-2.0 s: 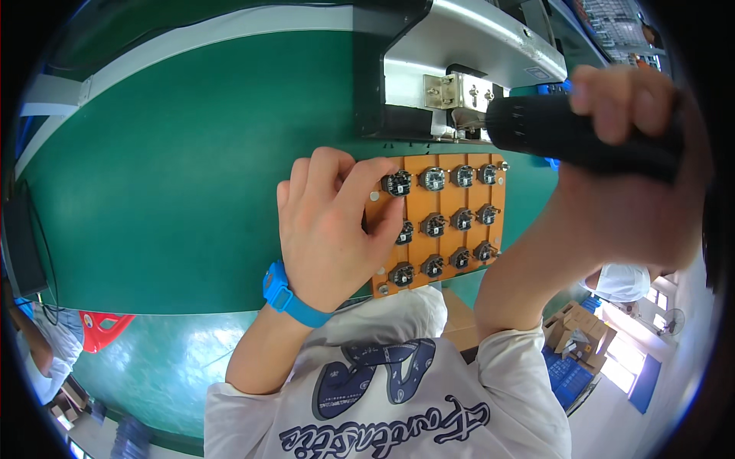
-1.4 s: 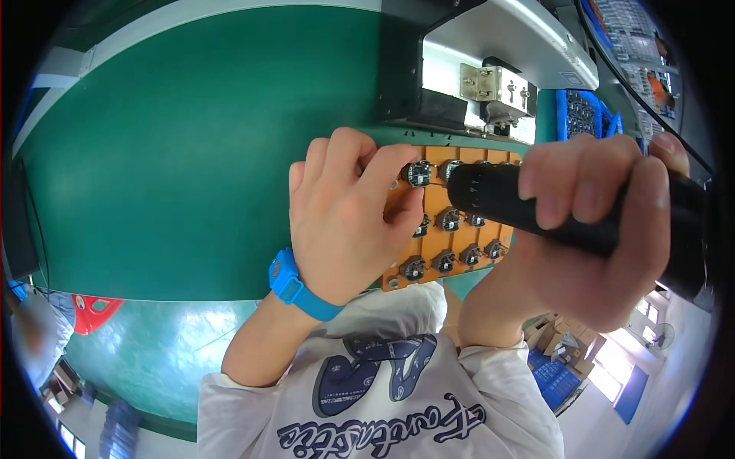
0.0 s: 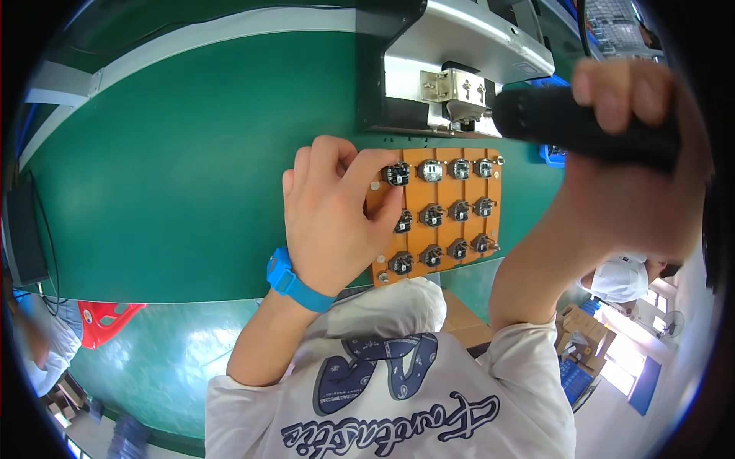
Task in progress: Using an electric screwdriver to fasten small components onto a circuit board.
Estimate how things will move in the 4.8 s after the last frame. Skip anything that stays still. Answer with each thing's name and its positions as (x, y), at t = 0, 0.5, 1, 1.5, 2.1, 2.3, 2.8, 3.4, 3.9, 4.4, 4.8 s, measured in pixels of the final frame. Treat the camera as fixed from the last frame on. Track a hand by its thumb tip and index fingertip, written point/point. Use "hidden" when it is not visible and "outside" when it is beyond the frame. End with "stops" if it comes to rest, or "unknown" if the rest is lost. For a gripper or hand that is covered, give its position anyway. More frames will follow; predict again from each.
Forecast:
black electric screwdriver: (591, 126) (599, 190) (602, 147) (615, 148) (586, 144) (592, 188) (571, 174) (587, 188) (606, 171) (605, 165) (609, 181)
left hand: (385, 192)/(390, 161) (406, 191)/(407, 162) (408, 179)/(411, 147) (411, 177)/(414, 147) (418, 185)/(423, 160) (417, 188)/(423, 161) unknown
right hand: (688, 127)/(669, 93) (638, 162)/(631, 116) (617, 100)/(611, 60) (598, 70)/(587, 68) (670, 126)/(632, 98) (636, 165)/(612, 127) (576, 153)/(569, 98) (602, 150)/(586, 125) (691, 180)/(670, 183) (609, 130)/(609, 105) (625, 157)/(626, 128)

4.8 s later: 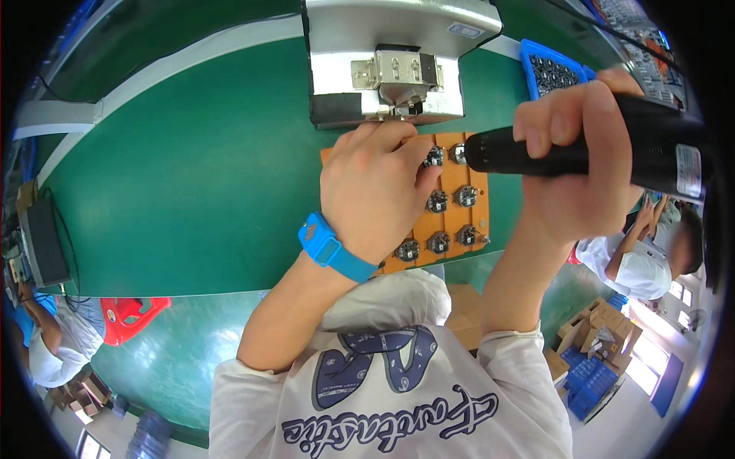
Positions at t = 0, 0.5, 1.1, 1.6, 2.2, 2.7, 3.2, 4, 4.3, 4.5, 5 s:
black electric screwdriver: (591, 146) (594, 182) (468, 119) (473, 119) (452, 142) (460, 142) (524, 168) (492, 130) (453, 132) (447, 138) (453, 140)
small round black and metal component: (433, 156) (423, 162) (421, 162) (419, 164) (419, 162) (419, 160) (421, 161) stops
small round black and metal component: (458, 153) (458, 153) (458, 153) (458, 153) (458, 153) (458, 153) (474, 173) (472, 150) hidden hidden hidden
left hand: (426, 172)/(421, 153) (416, 176)/(413, 158) (420, 175)/(416, 152) (418, 173)/(417, 153) (418, 172)/(417, 153) (419, 169)/(417, 154) (446, 182)/(433, 167) outside (360, 174)/(371, 157) (351, 192)/(359, 179) (365, 200)/(367, 183)
right hand: (607, 111)/(603, 76) (566, 159)/(571, 142) (465, 143)/(475, 109) (462, 143)/(473, 116) (460, 160)/(463, 122) (462, 173)/(460, 127) (482, 194)/(500, 135) (480, 162)/(496, 107) (460, 165)/(461, 112) (457, 169)/(457, 118) (460, 170)/(459, 121)

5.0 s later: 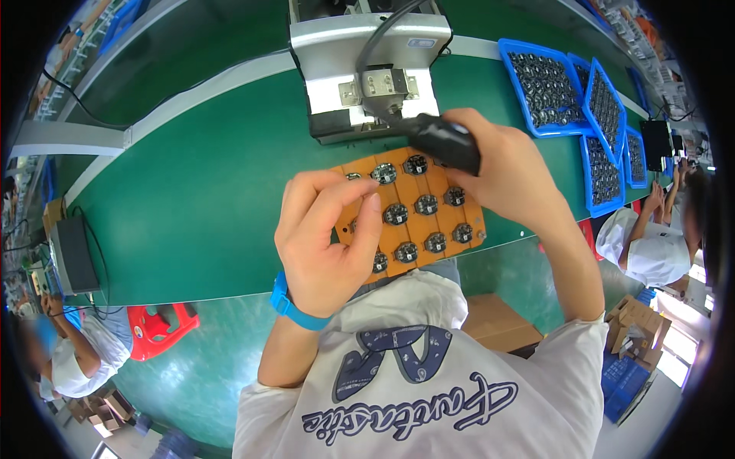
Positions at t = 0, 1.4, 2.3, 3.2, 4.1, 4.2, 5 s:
black electric screwdriver: (446, 143) (605, 171) (492, 13) (538, 111) (544, 118) (550, 122) (615, 58)
left hand: (368, 202)/(366, 187) (409, 184)/(408, 162) (425, 180)/(418, 163) stops
right hand: (456, 171)/(448, 125) (689, 202)/(596, 80) unknown

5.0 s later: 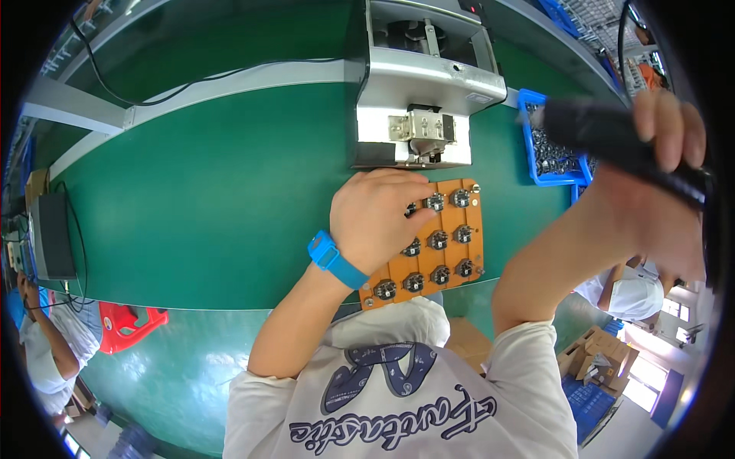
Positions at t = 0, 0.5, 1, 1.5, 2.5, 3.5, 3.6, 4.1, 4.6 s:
black electric screwdriver: (626, 140) (548, 99) (563, 180) (554, 177) (543, 129) (562, 185) (556, 145) (566, 187) (559, 207)

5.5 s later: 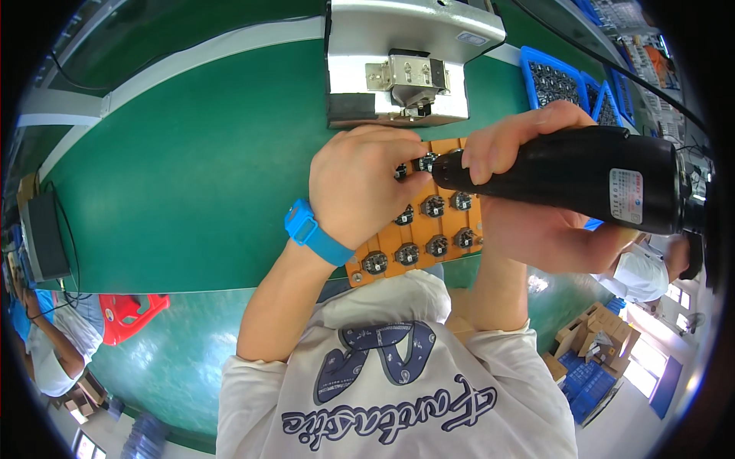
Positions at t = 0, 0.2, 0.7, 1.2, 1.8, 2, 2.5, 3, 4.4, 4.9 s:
black electric screwdriver: (563, 174) (565, 156) (566, 41) (609, 157) (594, 148) (606, 158) (620, 190) (622, 202) (623, 230) (626, 231)
left hand: (420, 176)/(418, 153) (419, 173)/(415, 152) (422, 174)/(419, 154) (452, 179)/(447, 157) (450, 174)/(449, 151) (451, 174)/(446, 157) (449, 179)/(447, 159) (449, 189)/(454, 167) (466, 190)/(472, 178) (472, 193)/(479, 184)
right hand: (637, 238)/(555, 112) (649, 239)/(561, 94) unknown

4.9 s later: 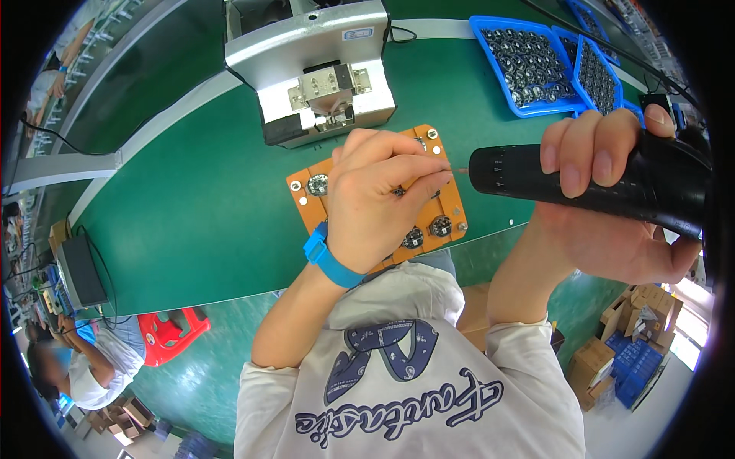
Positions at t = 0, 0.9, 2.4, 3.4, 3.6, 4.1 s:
black electric screwdriver: (591, 178) (536, 90) (533, 97) (547, 78) (543, 101) (549, 115)
left hand: (437, 179)/(438, 168) (420, 167)/(410, 140) (416, 162)/(410, 147) (423, 161)/(416, 141) (412, 164)/(407, 144) (412, 165)/(407, 145)
right hand: (684, 311)/(650, 96) (650, 147)/(502, 25) (632, 148)/(501, 44) (703, 197)/outside (674, 185)/(521, 24) (673, 198)/(523, 32)

